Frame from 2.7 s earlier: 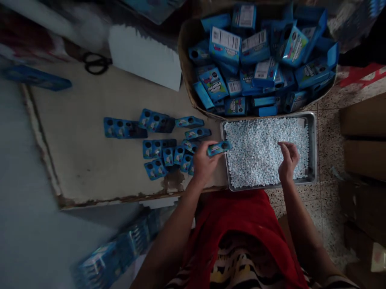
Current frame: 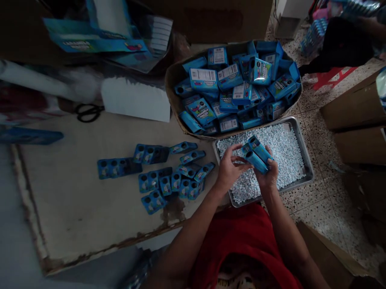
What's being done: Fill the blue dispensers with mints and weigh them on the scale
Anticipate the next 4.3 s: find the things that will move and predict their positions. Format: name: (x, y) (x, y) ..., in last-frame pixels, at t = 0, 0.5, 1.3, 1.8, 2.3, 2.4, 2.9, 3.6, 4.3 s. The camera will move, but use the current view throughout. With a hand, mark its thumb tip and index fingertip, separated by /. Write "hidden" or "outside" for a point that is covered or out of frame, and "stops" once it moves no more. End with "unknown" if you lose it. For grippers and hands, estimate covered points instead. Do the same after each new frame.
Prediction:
blue mint dispenser: (261, 150) (255, 148) (232, 160) (222, 159) (229, 163) (234, 170) (250, 161) (249, 164) (249, 164)
blue mint dispenser: (254, 159) (228, 159) (225, 156) (215, 154) (229, 157) (235, 163) (251, 155) (249, 157) (248, 158)
left hand: (253, 165)/(241, 144) (233, 157)/(224, 154) (238, 160)/(223, 156) (231, 161)/(216, 155) (231, 170)/(224, 159) (231, 174)/(230, 164) (253, 168)/(250, 154) stops
right hand: (266, 159)/(264, 148) (251, 161)/(262, 150) (240, 172)/(246, 162) (237, 148)/(234, 143) (269, 160)/(267, 154) (274, 160)/(274, 153) (270, 147)/(262, 150) (287, 143)/(276, 144) (272, 150)/(259, 156)

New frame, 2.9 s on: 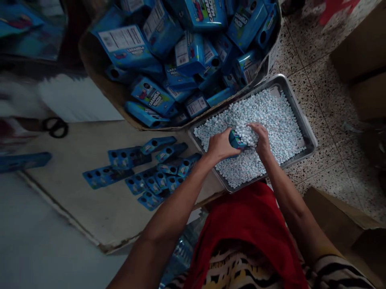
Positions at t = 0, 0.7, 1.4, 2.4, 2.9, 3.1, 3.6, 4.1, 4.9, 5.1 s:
blue mint dispenser: (237, 143) (233, 147) (233, 148) (218, 152) (227, 151) (221, 147) (222, 151) (219, 154) (228, 160) (226, 156)
blue mint dispenser: (235, 136) (230, 140) (229, 141) (213, 144) (224, 143) (218, 140) (216, 144) (215, 145) (226, 151) (224, 146)
left hand: (240, 151)/(234, 135) (237, 149)/(227, 134) (237, 152)/(229, 136) (222, 154)/(211, 141) (225, 155)/(221, 142) (226, 152)/(218, 138) (227, 155)/(212, 141) (226, 156)/(211, 142) (227, 160)/(224, 144) (227, 156)/(218, 141)
right hand: (252, 123)/(246, 128) (268, 115)/(255, 118) (240, 129)/(231, 139) (233, 128)/(237, 123) (240, 127)/(234, 138) (230, 130)/(222, 142) (245, 155)/(250, 144) (240, 128)/(245, 124) (244, 118)/(230, 131) (252, 126)/(242, 134)

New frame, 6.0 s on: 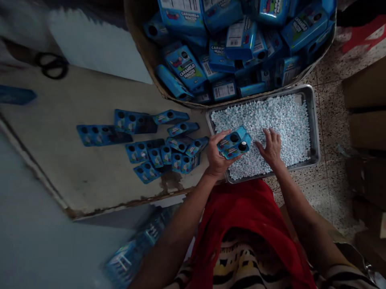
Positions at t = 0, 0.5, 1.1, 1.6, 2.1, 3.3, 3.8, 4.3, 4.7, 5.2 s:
blue mint dispenser: (236, 149) (236, 145) (242, 140) (246, 146) (241, 144) (217, 160) (171, 196) (125, 168) stops
blue mint dispenser: (232, 140) (233, 137) (240, 132) (243, 138) (239, 134) (211, 154) (159, 200) (115, 171) stops
blue mint dispenser: (173, 83) (173, 83) (173, 83) (173, 83) (173, 83) (173, 83) (173, 83) (173, 83) (172, 82) (151, 66)
left hand: (245, 156)/(225, 135) (242, 147)/(229, 133) (250, 143)/(236, 128) (245, 149)/(244, 132) (247, 148)/(238, 131) (224, 163)/(205, 153) (165, 200)/(142, 211) (126, 166)/(100, 181) (146, 87)/(158, 79) (134, 76)/(128, 57)
right hand: (255, 141)/(262, 130) (266, 127)/(262, 134) (275, 121)/(264, 136) (270, 115)/(262, 131) (283, 117)/(270, 129) (214, 170)/(208, 158) (219, 147)/(221, 142) (221, 103)/(223, 103) (197, 72)/(170, 50) (177, 74)/(194, 33)

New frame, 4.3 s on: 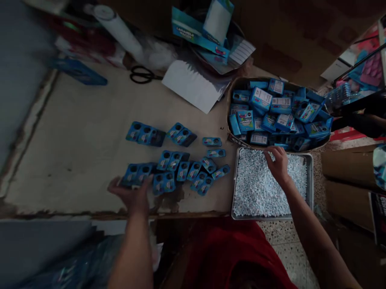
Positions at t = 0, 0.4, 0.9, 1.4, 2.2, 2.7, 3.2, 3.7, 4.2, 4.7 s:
blue mint dispenser: (234, 124) (235, 129) (238, 123) (229, 163) (252, 183) (253, 202) (252, 255) (251, 216) (231, 224) (224, 221)
blue mint dispenser: (245, 120) (243, 122) (270, 136) (260, 170) (269, 188) (260, 197) (260, 238) (254, 206) (228, 215) (220, 212)
left hand: (153, 173)/(118, 181) (223, 129)/(233, 127) (234, 128)/(235, 118) (232, 166)/(225, 161) (261, 194)/(248, 183) (255, 202)/(248, 194) (252, 260)/(261, 221) (259, 226)/(248, 207) (236, 228)/(222, 216) (228, 224)/(214, 216)
right hand: (265, 153)/(263, 152) (249, 127)/(240, 112) (262, 138)/(270, 120) (269, 170)/(256, 167) (270, 189)/(268, 186) (266, 200)/(264, 190) unknown

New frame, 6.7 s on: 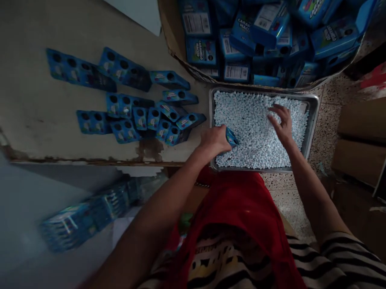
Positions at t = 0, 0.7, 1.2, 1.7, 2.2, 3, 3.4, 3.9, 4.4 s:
blue mint dispenser: (232, 140) (237, 134) (240, 136) (234, 132) (235, 137) (245, 140) (241, 140) (233, 137) (228, 139)
blue mint dispenser: (231, 134) (236, 127) (237, 128) (234, 124) (233, 128) (245, 133) (241, 131) (231, 128) (225, 131)
left hand: (228, 149)/(225, 135) (243, 141)/(234, 125) (248, 140)/(236, 122) (231, 136)/(228, 120) (242, 140)/(233, 123) (238, 144)/(241, 132) (245, 140)/(242, 127) (236, 142)/(230, 125) (231, 143)/(221, 128)
right hand: (264, 119)/(262, 112) (264, 114)/(253, 123) (271, 108)/(263, 113) (268, 103)/(259, 113) (250, 110)/(242, 121) (252, 126)/(250, 126) (264, 123)/(248, 125) (244, 110)/(247, 111) (244, 115)/(250, 118)

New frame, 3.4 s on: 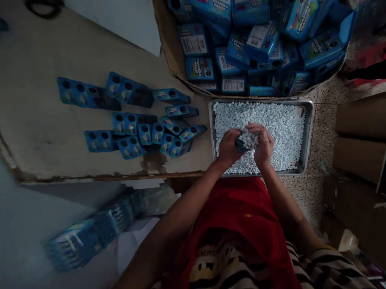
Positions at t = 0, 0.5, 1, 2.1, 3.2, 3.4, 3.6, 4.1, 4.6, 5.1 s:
blue mint dispenser: (242, 146) (234, 144) (229, 147) (238, 145) (230, 143) stops
blue mint dispenser: (241, 138) (231, 136) (226, 138) (236, 136) (228, 135) (228, 138) (229, 137) (230, 138) (226, 136) (225, 137)
left hand: (245, 146)/(242, 134) (237, 148)/(230, 133) (233, 150)/(222, 137) (244, 150)/(232, 132) (226, 147)/(230, 131) (225, 150)/(228, 133) (225, 149)/(227, 131) (232, 148)/(228, 134) (236, 147)/(223, 133) (225, 148)/(225, 134)
right hand: (263, 131)/(248, 134) (243, 118)/(246, 119) (243, 123)/(249, 124) (251, 148)/(251, 133) (242, 141)/(244, 136) (249, 126)/(251, 132) (260, 119)/(252, 128) (239, 126)/(235, 136) (270, 129)/(266, 134) (257, 142)/(259, 144)

